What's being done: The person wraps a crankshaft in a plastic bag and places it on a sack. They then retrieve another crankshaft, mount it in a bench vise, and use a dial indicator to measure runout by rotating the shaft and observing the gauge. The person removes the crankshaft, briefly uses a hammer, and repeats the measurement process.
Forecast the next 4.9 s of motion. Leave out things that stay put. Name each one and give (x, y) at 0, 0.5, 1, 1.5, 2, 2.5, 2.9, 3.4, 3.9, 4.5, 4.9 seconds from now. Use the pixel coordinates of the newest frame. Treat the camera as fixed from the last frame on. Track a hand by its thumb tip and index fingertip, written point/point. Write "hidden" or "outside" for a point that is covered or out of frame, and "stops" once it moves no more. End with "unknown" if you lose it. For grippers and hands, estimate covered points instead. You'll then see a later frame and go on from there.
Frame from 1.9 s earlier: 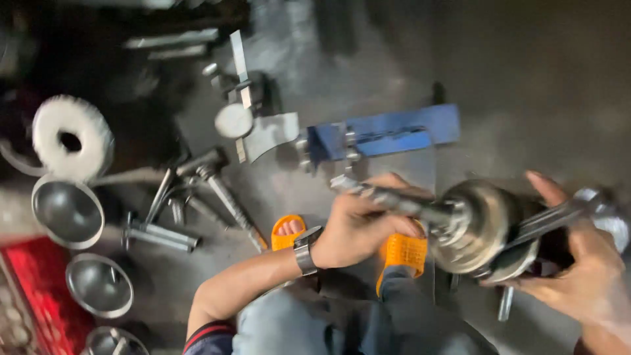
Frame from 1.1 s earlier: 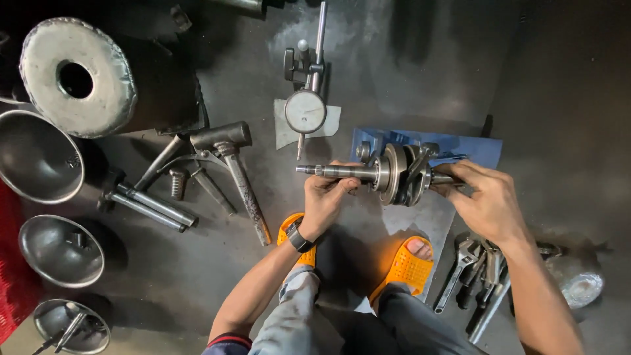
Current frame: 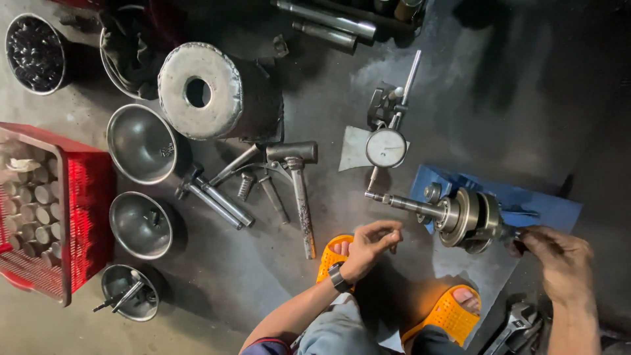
steel crankshaft with connecting rod: (470, 220) (472, 220) (473, 220) (467, 220) (460, 216) (474, 222) (470, 224) (518, 312) (504, 310) (470, 223) (467, 218)
left hand: (398, 238)/(403, 228) (391, 249)/(397, 243) (389, 248)/(396, 243) (388, 245)/(394, 243) (402, 223)/(398, 197) (417, 208)/(420, 191) (414, 205)/(416, 195) (301, 256)/(335, 265) (465, 226)/(532, 279) (422, 222)/(425, 220) (421, 215)/(423, 211)
right hand: (523, 236)/(516, 240) (552, 239)/(523, 233) (525, 248)/(530, 228) (523, 245)/(527, 228) (558, 236)/(557, 210) (549, 185)/(521, 171) (476, 243)/(527, 216) (527, 323)/(532, 317) (550, 342)/(530, 312) (532, 244)/(529, 228) (518, 236)/(520, 222)

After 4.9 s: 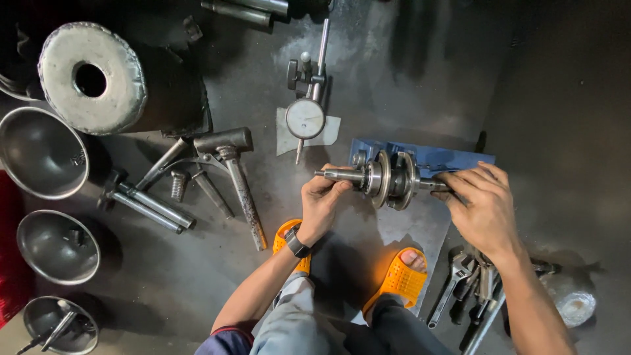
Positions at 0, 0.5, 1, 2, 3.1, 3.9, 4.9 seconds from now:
steel crankshaft with connecting rod: (392, 180) (393, 180) (393, 181) (394, 181) (391, 181) (394, 180) (544, 286)
left hand: (349, 183)/(351, 179) (337, 202)/(339, 183) (339, 227)/(343, 220) (341, 211)/(346, 205) (348, 209)/(353, 204) (346, 193)/(345, 186) outside
right hand: (438, 190)/(438, 177) (474, 182)/(467, 198) (466, 197)/(463, 187) (463, 204)/(469, 186) (466, 200)/(465, 178) (465, 195)/(467, 185) (604, 289)/(552, 261)

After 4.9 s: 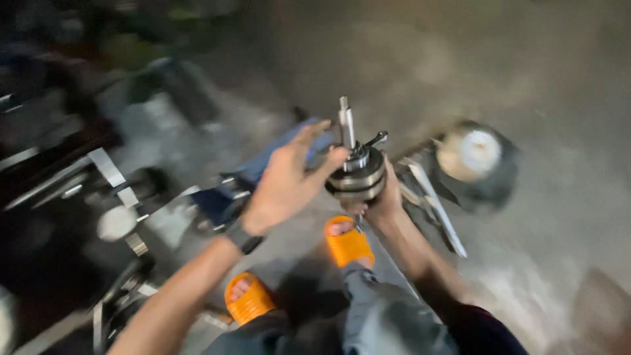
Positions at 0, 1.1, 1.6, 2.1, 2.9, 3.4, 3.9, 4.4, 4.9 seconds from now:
steel crankshaft with connecting rod: (356, 175) (483, 129) (226, 215) (207, 208) (238, 202) (247, 202) (252, 199) (240, 201) (211, 205)
left hand: (342, 153)/(331, 126) (267, 196)/(273, 189) (176, 247)/(176, 245) (186, 235)/(181, 231) (199, 249)/(196, 238) (238, 257)/(245, 252) (239, 257)/(246, 252) (205, 246)/(203, 235) (177, 229)/(186, 227)
right hand: (386, 143)/(342, 156) (475, 139)/(499, 110) (279, 201)/(279, 187) (233, 194)/(224, 187) (276, 156)/(270, 158) (283, 166)/(286, 171) (295, 166)/(286, 163) (282, 165)/(270, 162) (170, 191)/(197, 192)

